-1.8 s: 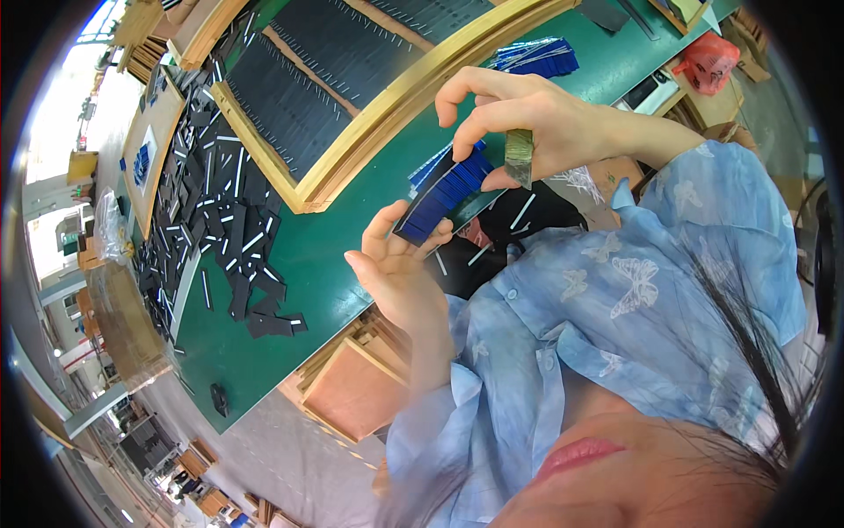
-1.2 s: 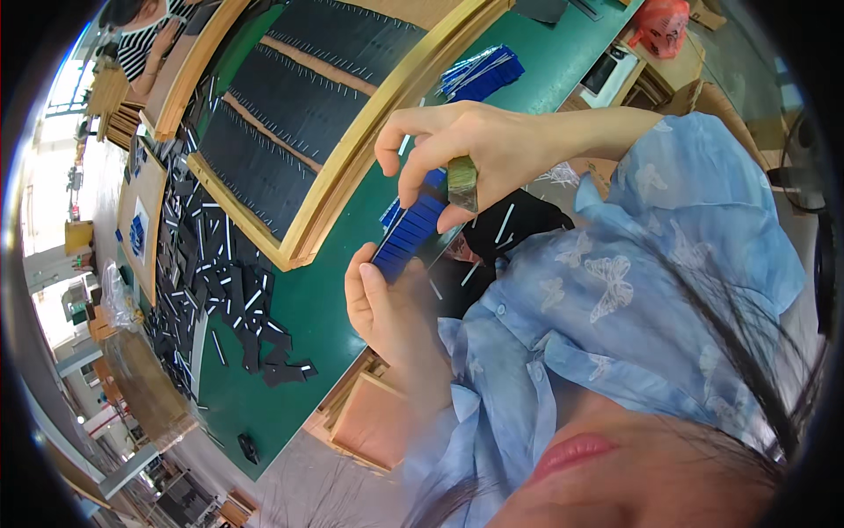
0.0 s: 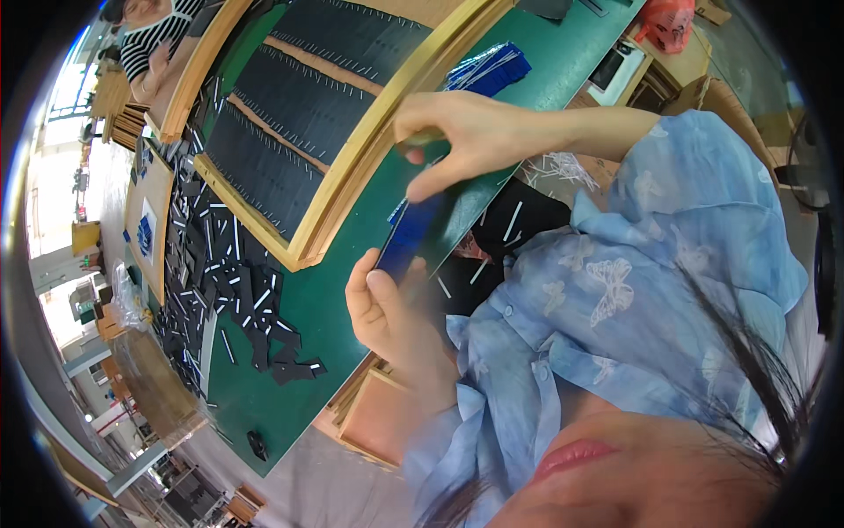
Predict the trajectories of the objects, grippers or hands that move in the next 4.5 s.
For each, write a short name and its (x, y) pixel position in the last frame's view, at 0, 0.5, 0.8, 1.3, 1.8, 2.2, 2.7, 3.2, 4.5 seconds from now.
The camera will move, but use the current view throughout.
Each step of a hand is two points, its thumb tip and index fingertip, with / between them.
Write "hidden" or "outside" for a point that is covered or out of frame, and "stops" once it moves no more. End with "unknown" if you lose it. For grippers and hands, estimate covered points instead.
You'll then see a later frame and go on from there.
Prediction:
small metal blade tool: (422, 137) (451, 105) hidden hidden hidden hidden hidden hidden hidden
black backing card: (398, 235) (385, 176) outside outside outside outside hidden hidden hidden
blue solar cell strip: (407, 235) (401, 177) hidden hidden hidden hidden hidden hidden hidden
left hand: (373, 268)/(366, 246) (359, 211)/(361, 188) (340, 259)/(318, 239) (353, 316)/(333, 307) (349, 307)/(331, 299) (354, 305)/(336, 298) (353, 314)/(335, 306) (282, 338)/(271, 336) (266, 300)/(247, 302)
right hand: (419, 200)/(415, 154) (431, 172)/(386, 145) outside outside outside outside outside outside outside

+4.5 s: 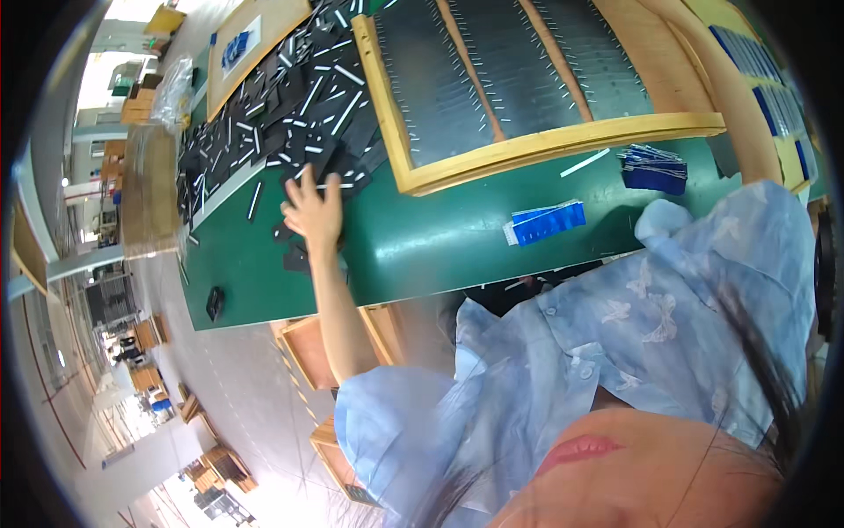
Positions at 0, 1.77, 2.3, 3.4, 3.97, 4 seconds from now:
small metal blade tool: hidden (594, 215) (597, 226) (618, 261) stops
black backing card: hidden (454, 236) (453, 237) (536, 241) (545, 241) (544, 241)
blue solar cell strip: (549, 223) (548, 218) (551, 220) (547, 248) stops
left hand: (332, 178)/(310, 166) (410, 259)/(419, 236) (398, 261)/(421, 235) (445, 249)/(503, 226) (500, 245)/(512, 227) (500, 245)/(512, 227)
right hand: outside (581, 225)/(573, 198) (592, 223)/(582, 209) (589, 253)/(589, 232) stops

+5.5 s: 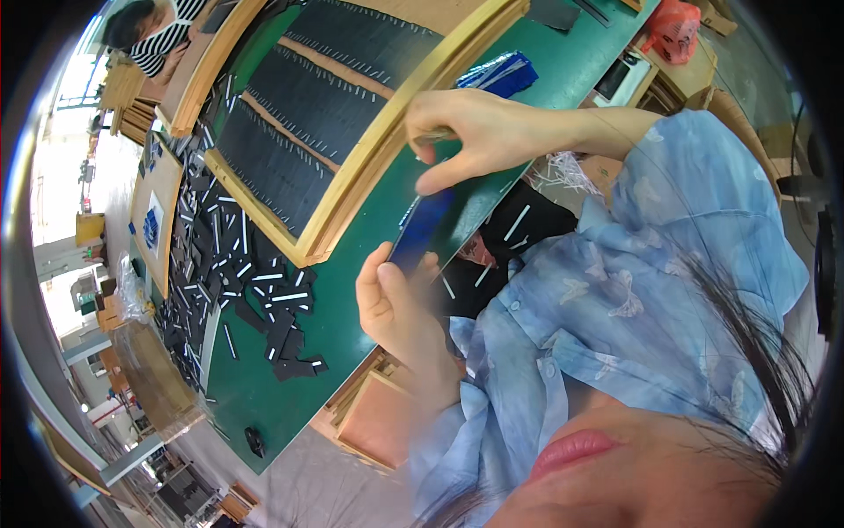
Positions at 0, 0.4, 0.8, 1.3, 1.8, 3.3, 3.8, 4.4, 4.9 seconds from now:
small metal blade tool: (435, 135) (460, 87) hidden hidden hidden outside (422, 133) (379, 198) (406, 222)
black backing card: (413, 231) (391, 210) outside outside outside stops
blue solar cell strip: (422, 231) (399, 209) hidden hidden hidden hidden hidden hidden hidden
black backing card: hidden hidden hidden hidden hidden (293, 308) (286, 313) (391, 243) (403, 258)
left hand: (386, 260)/(386, 241) (357, 229)/(363, 215) (359, 205)/(382, 175) (366, 290)/(340, 264) (368, 298)/(341, 280) (316, 297)/(254, 313) (323, 289)/(244, 328) (416, 257)/(407, 246) (374, 274)/(363, 254)
right hand: (431, 190)/(432, 153) (431, 162)/(418, 148) (375, 30)/(357, 15) outside outside outside (407, 176)/(383, 166) (368, 255)/(353, 236) (427, 257)/(408, 227)

